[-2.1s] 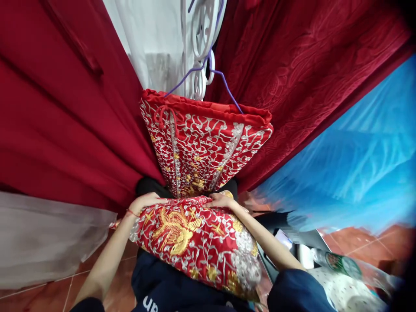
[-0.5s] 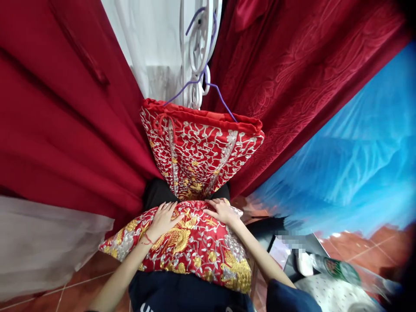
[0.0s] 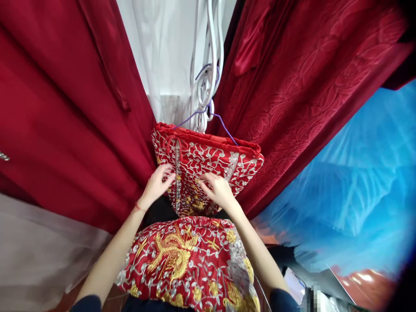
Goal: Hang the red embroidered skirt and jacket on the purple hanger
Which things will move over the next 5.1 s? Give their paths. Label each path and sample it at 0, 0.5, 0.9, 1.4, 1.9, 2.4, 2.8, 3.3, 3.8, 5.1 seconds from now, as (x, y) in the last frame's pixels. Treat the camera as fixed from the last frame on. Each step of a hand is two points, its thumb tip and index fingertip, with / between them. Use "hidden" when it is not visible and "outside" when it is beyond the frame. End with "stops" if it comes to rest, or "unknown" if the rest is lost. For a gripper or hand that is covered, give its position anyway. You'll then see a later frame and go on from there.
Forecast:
red embroidered skirt: (203, 166) (203, 168) (204, 170) (212, 173) (202, 172) (208, 169) (208, 170) (199, 175) (205, 172) (202, 173)
left hand: (174, 177)/(173, 169) (172, 151)/(166, 148) (176, 158)/(175, 158) (154, 159)/(150, 166) (141, 168)/(135, 175) (167, 144)/(168, 130) (170, 153)/(172, 149) (148, 149)/(145, 158) (171, 143)/(173, 143) (166, 146)/(154, 136)
right hand: (198, 183)/(199, 181) (174, 154)/(176, 158) (177, 152)/(180, 152) (190, 158)/(191, 158) (241, 161)/(242, 163) (177, 149)/(175, 136) (177, 151)/(176, 145) (193, 164)/(202, 167) (176, 152)/(179, 153) (170, 187)/(170, 195)

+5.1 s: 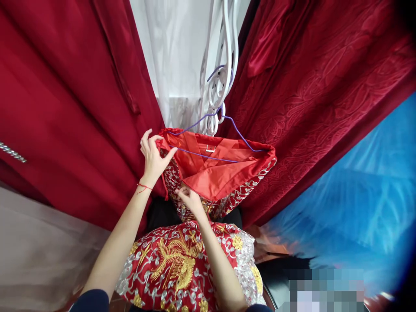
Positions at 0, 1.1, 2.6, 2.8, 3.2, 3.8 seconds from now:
red embroidered skirt: (211, 178) (213, 178) (222, 207) (218, 193) (209, 202) (205, 204)
left hand: (175, 148)/(163, 139) (164, 144)/(164, 146) (205, 224)/(190, 197) (233, 234)/(225, 206) (189, 207)/(180, 190) (189, 185)/(194, 185)
right hand: (178, 191)/(178, 199) (279, 152)/(274, 152) (291, 186)/(300, 185) (279, 186)/(280, 177) (277, 196)/(273, 191) (268, 208)/(260, 207)

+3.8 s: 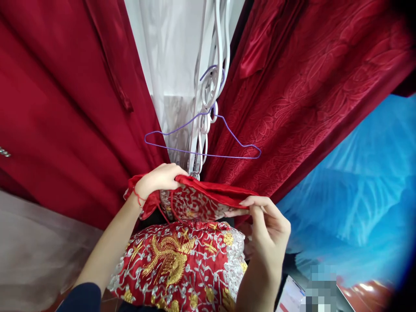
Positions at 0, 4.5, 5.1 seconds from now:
red embroidered skirt: (195, 200) (167, 274) (187, 285)
left hand: (180, 182)/(186, 183) (159, 247)/(159, 212) (164, 262)/(165, 252)
right hand: (253, 203)/(247, 202) (250, 273)/(236, 229) (297, 286)/(283, 277)

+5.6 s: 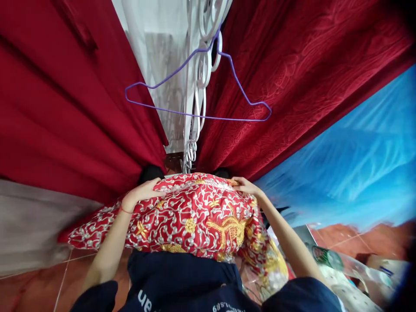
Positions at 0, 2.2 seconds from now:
right hand: (233, 187)/(229, 183) (194, 183)/(193, 180)

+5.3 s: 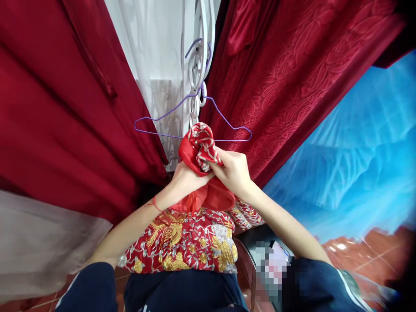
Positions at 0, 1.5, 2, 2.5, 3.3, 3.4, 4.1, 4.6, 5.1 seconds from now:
red embroidered skirt: (205, 178) (184, 160) (185, 159) (162, 157) (174, 171) (181, 177) (181, 170) (183, 169) (184, 167)

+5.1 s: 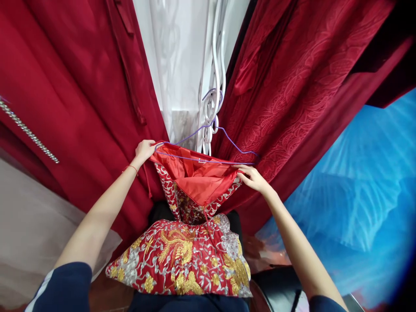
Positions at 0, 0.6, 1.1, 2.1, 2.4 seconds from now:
red embroidered skirt: (195, 186) (205, 185) (207, 186) (214, 182) (210, 184)
left hand: (165, 145)/(156, 150) (171, 138)/(162, 145) (180, 139)/(171, 137) (182, 147)/(179, 145) (182, 146)/(180, 147)
right hand: (237, 173)/(232, 174) (262, 169)/(259, 171) (269, 167)/(265, 168) (283, 155)/(274, 157) (262, 147)/(269, 157)

